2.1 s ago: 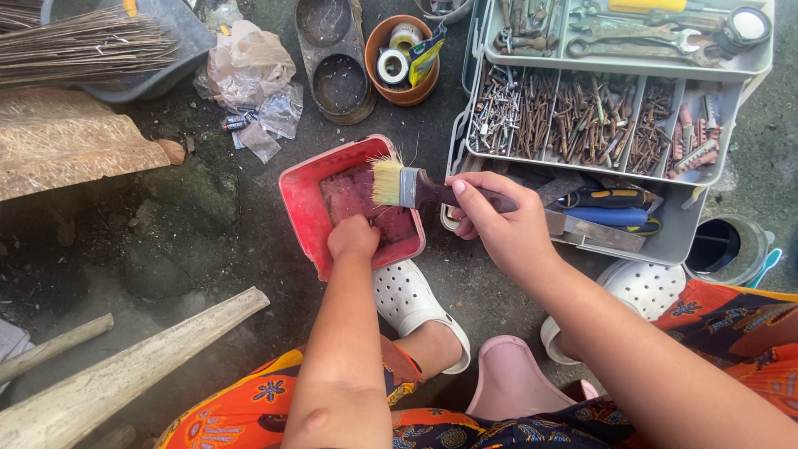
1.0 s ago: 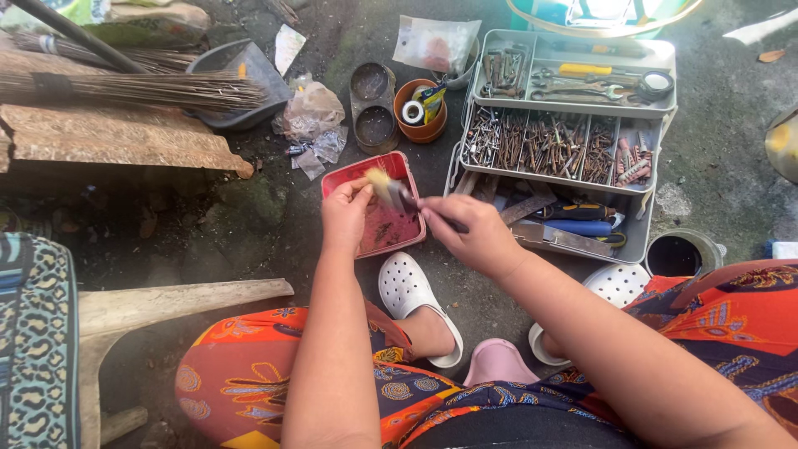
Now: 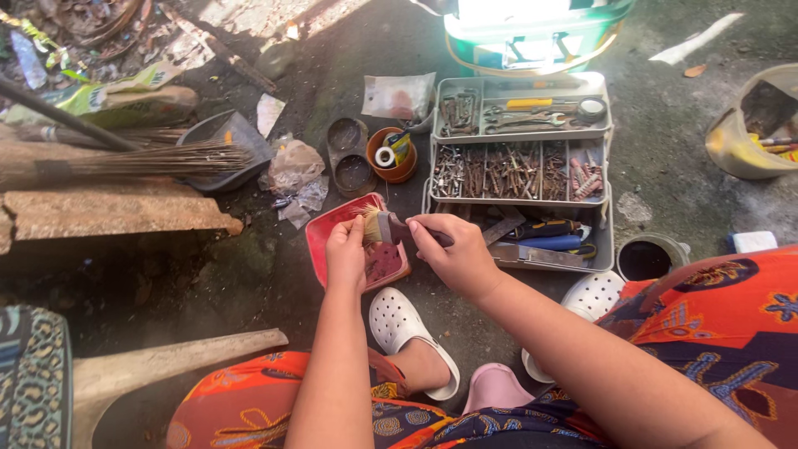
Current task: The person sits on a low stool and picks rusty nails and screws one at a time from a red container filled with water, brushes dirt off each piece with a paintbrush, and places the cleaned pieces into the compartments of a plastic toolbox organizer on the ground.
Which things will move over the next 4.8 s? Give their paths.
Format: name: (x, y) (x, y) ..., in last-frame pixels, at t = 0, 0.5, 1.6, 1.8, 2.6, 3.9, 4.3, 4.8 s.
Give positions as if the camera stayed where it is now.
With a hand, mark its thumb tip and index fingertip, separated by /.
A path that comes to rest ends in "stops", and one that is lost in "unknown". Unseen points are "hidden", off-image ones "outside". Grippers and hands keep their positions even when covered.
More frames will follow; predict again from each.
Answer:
paintbrush with dark handle: (399, 228) (388, 178) (401, 151) (427, 125) (404, 178) (393, 228) (394, 221) (394, 232)
small silvery screw: (363, 217) (415, 189) (475, 177) (526, 181) hidden hidden hidden hidden
left hand: (356, 219)/(363, 223) (421, 187)/(414, 183) (478, 183)/(472, 176) (529, 182)/(522, 173) (316, 224)/(325, 228) (358, 249)/(357, 244) (366, 237)/(371, 232) (362, 238)/(364, 230)
right hand: (414, 229)/(412, 224) (402, 200)/(400, 189) (418, 168)/(414, 157) (445, 144)/(442, 131) (428, 179)/(421, 176) (405, 227)/(403, 227) (420, 218)/(414, 217) (423, 212)/(415, 216)

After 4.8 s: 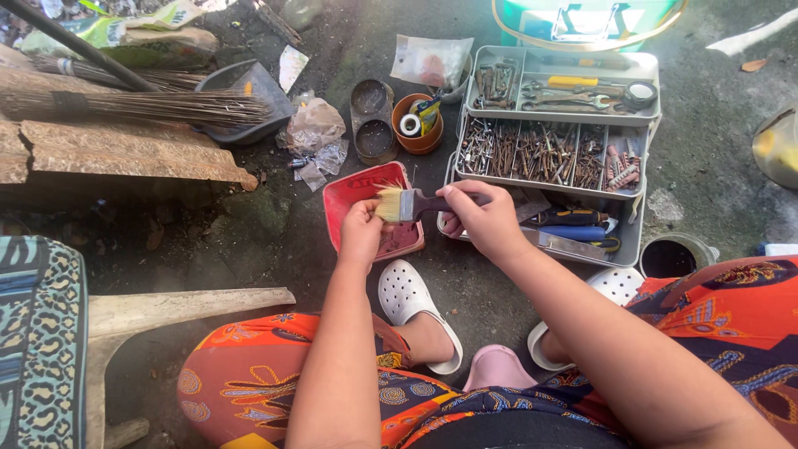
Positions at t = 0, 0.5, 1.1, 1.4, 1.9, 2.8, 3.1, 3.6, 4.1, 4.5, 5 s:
paintbrush with dark handle: (421, 205) (430, 187) (439, 162) (438, 195) (467, 160) (502, 95) (521, 85) (526, 89) (504, 102) (447, 152) (436, 170)
small rusty nail: (377, 211) (387, 212) (392, 206) (386, 202) (394, 193) (559, 151) hidden hidden hidden hidden hidden
left hand: (385, 212)/(387, 205) (396, 217)/(393, 199) (391, 209)/(391, 195) (387, 204)/(392, 191) (382, 188)/(397, 189) (555, 153)/(552, 147) (580, 161)/(571, 159) (531, 124)/(521, 130) (386, 142)/(384, 136) (385, 241)/(382, 240) (401, 257)/(396, 257)
right hand: (453, 187)/(443, 191) (468, 176)/(454, 182) (470, 167)/(455, 170) (471, 178)/(459, 186) (477, 160)/(471, 161) (522, 113)/(512, 107) (540, 106)/(530, 98) (548, 109)/(537, 103) (534, 118)/(523, 115) (476, 154)/(470, 153) (464, 171)/(458, 169)

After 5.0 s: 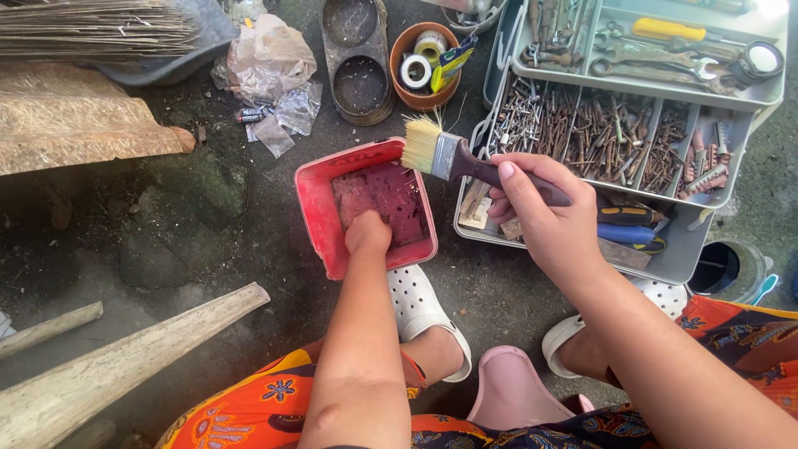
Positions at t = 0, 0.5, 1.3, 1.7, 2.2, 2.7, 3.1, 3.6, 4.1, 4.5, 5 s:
paintbrush with dark handle: (464, 161) (455, 187) (431, 229) (442, 254) (452, 284) (510, 228) (576, 163) (625, 112) (495, 178) (459, 198) (458, 192)
small rusty nail: hidden hidden (378, 192) (367, 192) (373, 199) (399, 187) (568, 170) (618, 135) hidden hidden hidden
left hand: (385, 224)/(378, 222) (381, 220)/(377, 217) (379, 197)/(382, 192) (369, 199)/(369, 189) (373, 200)/(366, 185) (397, 192)/(390, 177) (571, 170)/(561, 158) (612, 146)/(603, 141) (345, 194)/(341, 193) (364, 227)/(363, 225) (371, 231)/(364, 228)
right hand: (509, 171)/(496, 161) (489, 196)/(478, 188) (458, 239)/(451, 226) (473, 263)/(463, 249) (474, 280)/(466, 266) (531, 229)/(525, 212) (591, 197)/(587, 169) (643, 142)/(628, 119) (524, 193)/(511, 179) (486, 210)/(477, 199) (483, 205)/(474, 197)

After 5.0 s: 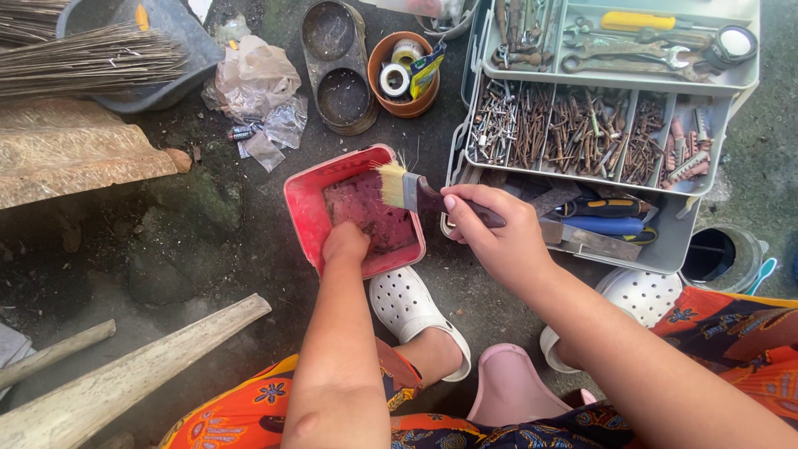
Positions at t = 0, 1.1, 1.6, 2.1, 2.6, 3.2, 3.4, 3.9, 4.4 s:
paintbrush with dark handle: (428, 196) (425, 291) (434, 279) (434, 297) (513, 203) (559, 131) (542, 145) (436, 217) (421, 237)
small rusty nail: hidden (353, 212) (361, 212) (350, 205) (462, 174) (593, 139) hidden hidden hidden
left hand: (364, 238)/(357, 236) (354, 214)/(351, 200) (364, 219)/(349, 199) (355, 208)/(344, 194) (455, 185)/(460, 180) (594, 136)/(587, 131) (482, 143)/(480, 145) (336, 232)/(336, 232) (358, 252)/(356, 247)
right hand: (453, 206)/(445, 198) (448, 291)/(440, 275) (460, 303)/(453, 282) (459, 295)/(452, 279) (544, 218)/(530, 194) (583, 153)/(566, 135) (570, 162)/(554, 144) (463, 219)/(453, 211) (444, 240)/(438, 234)

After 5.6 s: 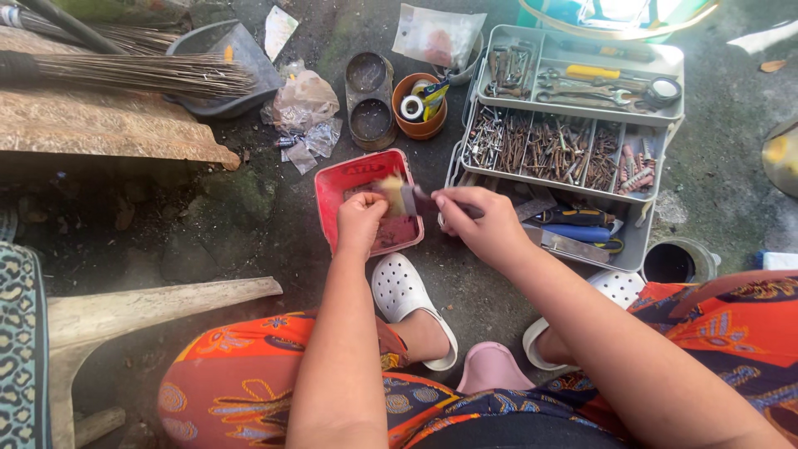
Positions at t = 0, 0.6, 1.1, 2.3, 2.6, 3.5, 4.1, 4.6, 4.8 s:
paintbrush with dark handle: (421, 200) (418, 193) (432, 198) (448, 169) (475, 132) (513, 101) (429, 175) (430, 187) (430, 183)
small rusty nail: (383, 200) (378, 192) (383, 193) (386, 183) (412, 176) hidden hidden hidden hidden
left hand: (384, 201)/(385, 199) (377, 191)/(377, 190) (383, 197)/(377, 194) (378, 176)/(387, 172) (410, 171)/(413, 169) (488, 153)/(488, 157) (366, 237)/(365, 235) (378, 244)/(367, 240) (377, 237)/(361, 233)
right hand: (440, 204)/(435, 198) (453, 221)/(447, 205) (456, 220)/(450, 209) (470, 179)/(462, 172) (482, 157)/(480, 143) (530, 119)/(523, 108) (449, 180)/(444, 176) (449, 193)/(445, 190) (449, 191)/(446, 187)

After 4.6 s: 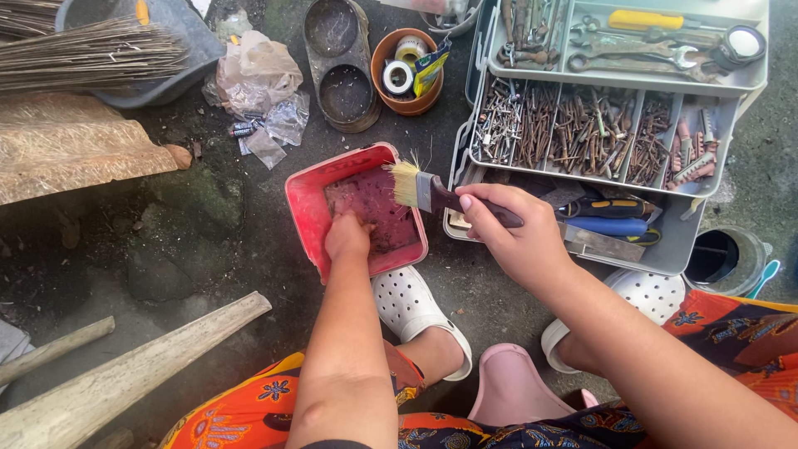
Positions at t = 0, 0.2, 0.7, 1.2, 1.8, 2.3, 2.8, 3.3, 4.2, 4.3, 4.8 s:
paintbrush with dark handle: (441, 195) (442, 190) (441, 192) (440, 192) (439, 191) (431, 197) (413, 203) (416, 256) (436, 275) (416, 255) (422, 250)
small rusty nail: hidden hidden hidden hidden hidden (366, 197) (375, 204) (342, 194) (341, 190) (335, 190) (340, 178)
left hand: (372, 228)/(358, 224) (369, 221)/(350, 217) (359, 219)/(355, 221) (368, 225)/(363, 227) (377, 222)/(372, 220) (365, 195)/(362, 195) (375, 209)/(374, 203) (340, 196)/(339, 184) (337, 193)/(324, 179) (339, 195)/(330, 181) (336, 183)/(331, 171)
right hand: (468, 204)/(461, 195) (468, 202)/(461, 192) (466, 200)/(460, 192) (464, 202)/(458, 193) (462, 200)/(456, 192) (451, 210)/(449, 195) (436, 230)/(430, 212) (442, 267)/(434, 251) (447, 268)/(441, 249) (448, 275)/(439, 253) (443, 269)/(438, 251)

